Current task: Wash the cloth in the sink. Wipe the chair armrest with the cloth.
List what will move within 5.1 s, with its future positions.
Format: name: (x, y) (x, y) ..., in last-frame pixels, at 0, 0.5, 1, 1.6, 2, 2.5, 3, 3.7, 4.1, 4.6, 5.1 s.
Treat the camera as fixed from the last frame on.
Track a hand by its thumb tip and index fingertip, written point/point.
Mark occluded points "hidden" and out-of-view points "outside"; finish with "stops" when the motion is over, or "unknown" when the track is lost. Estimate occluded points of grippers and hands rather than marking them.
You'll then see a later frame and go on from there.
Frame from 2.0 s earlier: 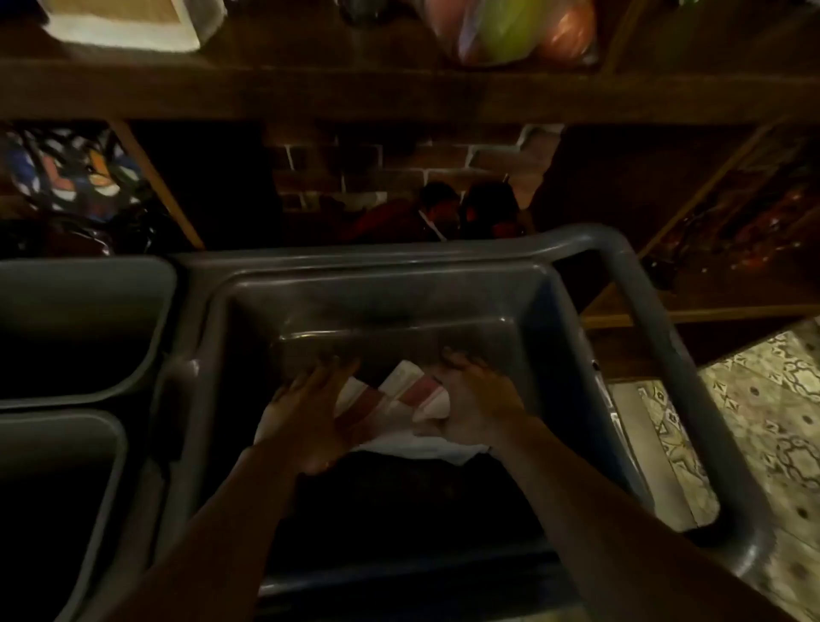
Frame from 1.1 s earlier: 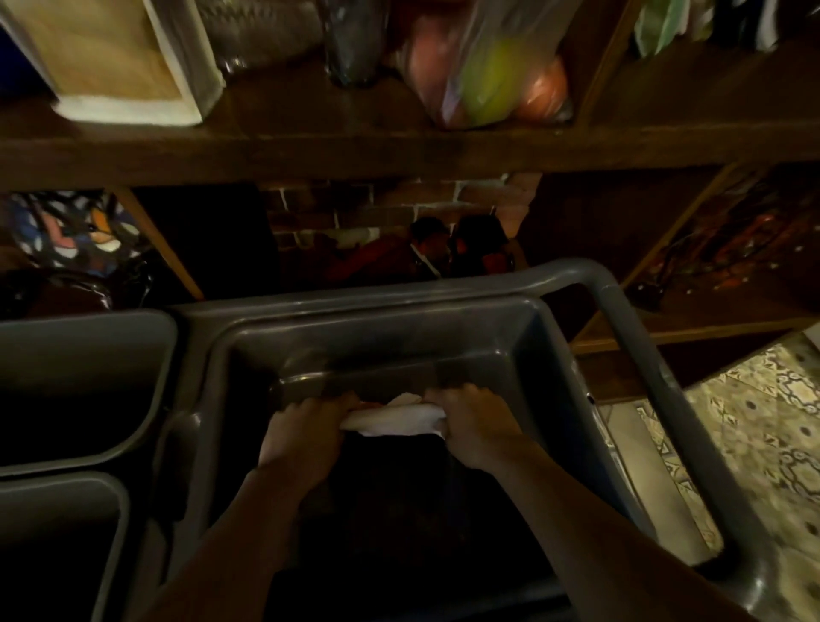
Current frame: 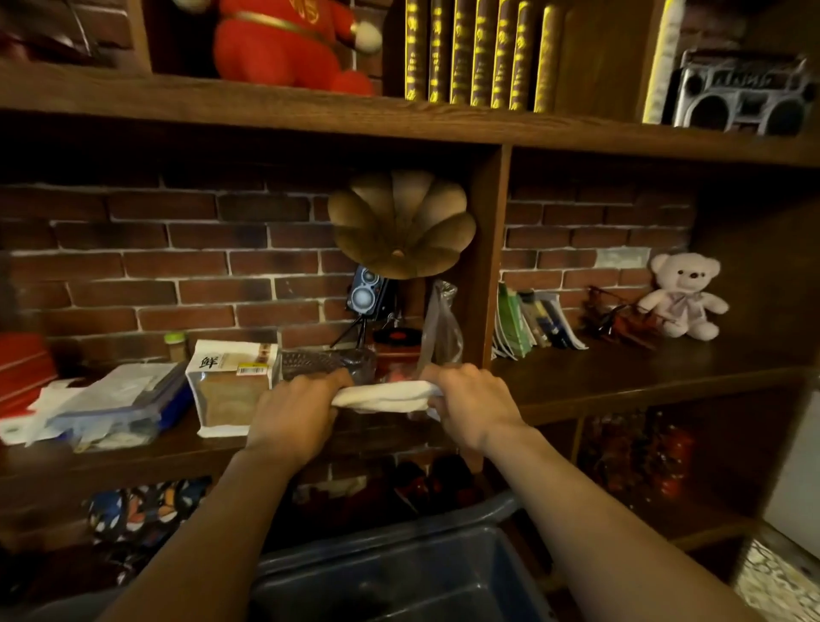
white cloth with pink stripes: (386, 396) (482, 389) (709, 443) outside outside outside outside outside outside outside outside
left hand: (332, 406)/(352, 389) (439, 395)/(449, 373) (630, 426)/(662, 415) outside outside outside outside outside outside outside outside
right hand: (429, 403)/(417, 384) (534, 400)/(522, 381) (794, 468)/(777, 439) outside unknown

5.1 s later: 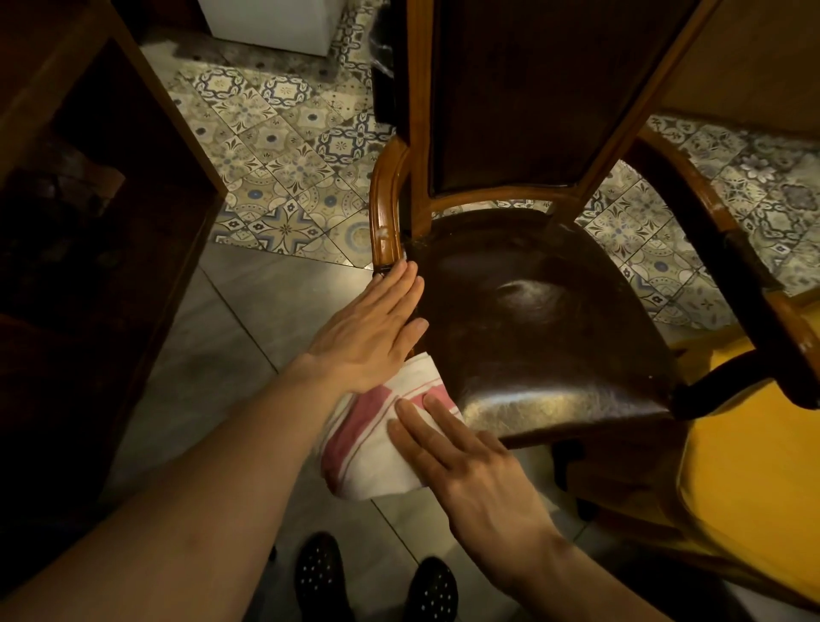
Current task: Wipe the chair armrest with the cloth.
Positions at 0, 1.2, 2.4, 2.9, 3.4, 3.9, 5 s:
white cloth with pink stripes: (388, 430) (389, 386) (472, 206) (373, 234) (370, 175) (370, 197) (383, 260)
left hand: (422, 315)/(420, 272) (414, 310)/(421, 271) (431, 322)/(417, 270) (431, 328)/(417, 274) (432, 335)/(418, 276) (428, 325)/(417, 274) (383, 320)/(364, 286)
right hand: (454, 474)/(390, 419) (414, 430)/(385, 353) (504, 241)/(495, 172) (416, 264)/(367, 225) (399, 210)/(359, 156) (398, 230)/(356, 186) (401, 305)/(376, 264)

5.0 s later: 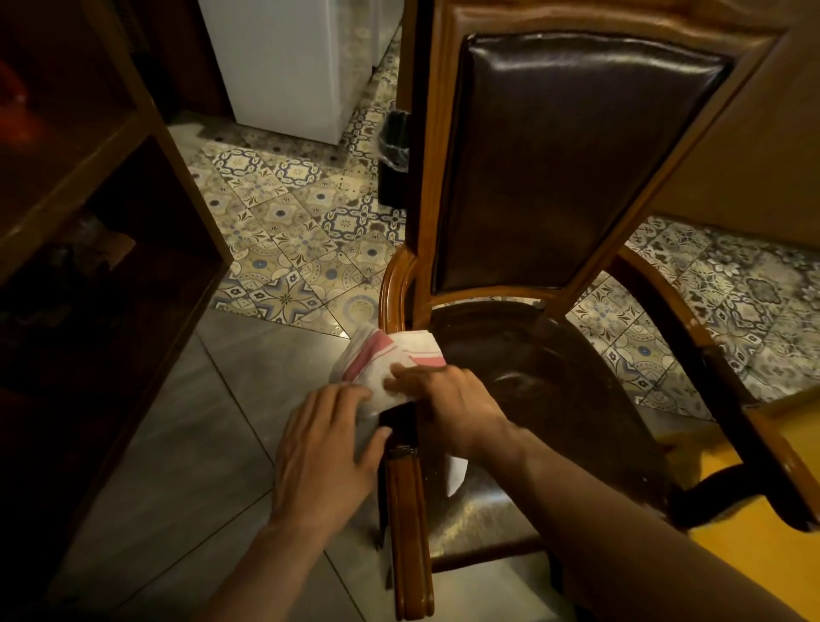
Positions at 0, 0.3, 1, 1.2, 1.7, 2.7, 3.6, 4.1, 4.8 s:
white cloth with pink stripes: (391, 368) (402, 423) (664, 403) outside hidden outside outside (794, 438) (799, 477)
left hand: (389, 433)/(374, 399) (397, 447)/(401, 374) (586, 380)/(662, 344) unknown
right hand: (406, 414)/(383, 372) (430, 451)/(400, 407) (739, 450)/(734, 396) unknown

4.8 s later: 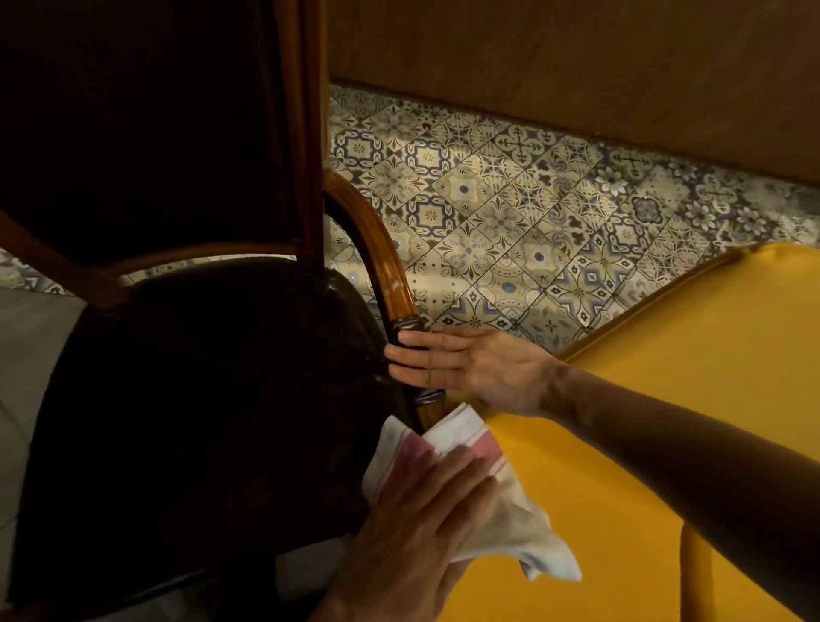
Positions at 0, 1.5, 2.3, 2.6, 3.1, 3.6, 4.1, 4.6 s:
white cloth with pink stripes: (461, 487) (460, 452) (299, 290) (392, 265) (411, 292) (359, 208) (389, 259) (406, 302)
left hand: (464, 543)/(488, 478) (441, 482)/(486, 426) (239, 311)/(248, 266) (376, 287)/(410, 225) (426, 317)/(445, 284) (388, 213)/(399, 191) (410, 273)/(427, 241) (425, 322)/(445, 283)
right hand: (453, 370)/(395, 359) (444, 378)/(396, 357) (429, 403)/(401, 350) (404, 423)/(398, 351) (388, 428)/(396, 350) (380, 429)/(391, 352) (392, 420)/(397, 351) (394, 440)/(401, 363)

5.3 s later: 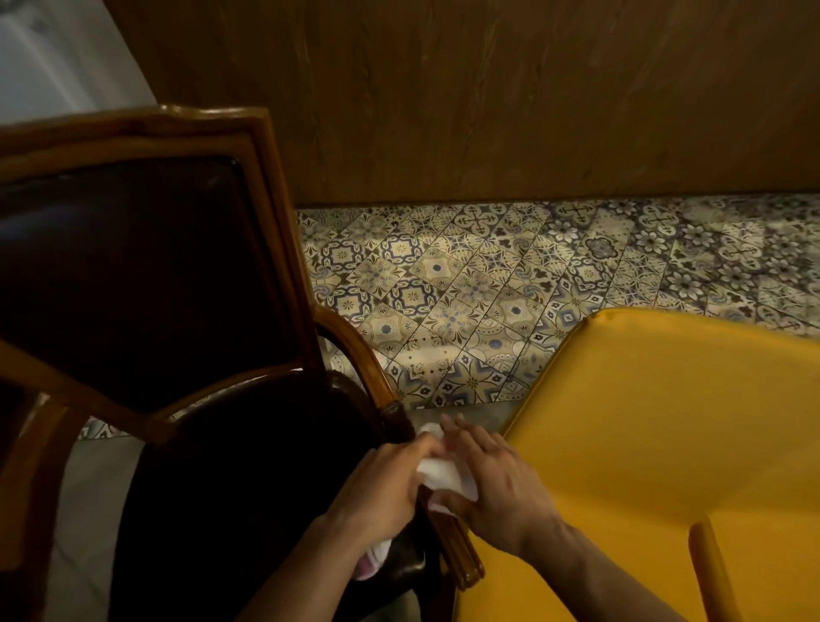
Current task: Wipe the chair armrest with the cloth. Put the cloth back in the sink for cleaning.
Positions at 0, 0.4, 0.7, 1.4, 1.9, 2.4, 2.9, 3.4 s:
white cloth with pink stripes: (433, 471) (445, 426) (461, 353) outside hidden hidden hidden hidden
left hand: (422, 474)/(448, 445) (432, 432)/(452, 391) (416, 342)/(426, 318) unknown
right hand: (431, 490)/(439, 420) (466, 436)/(454, 406) (511, 361)/(505, 340) (246, 27)/outside unknown

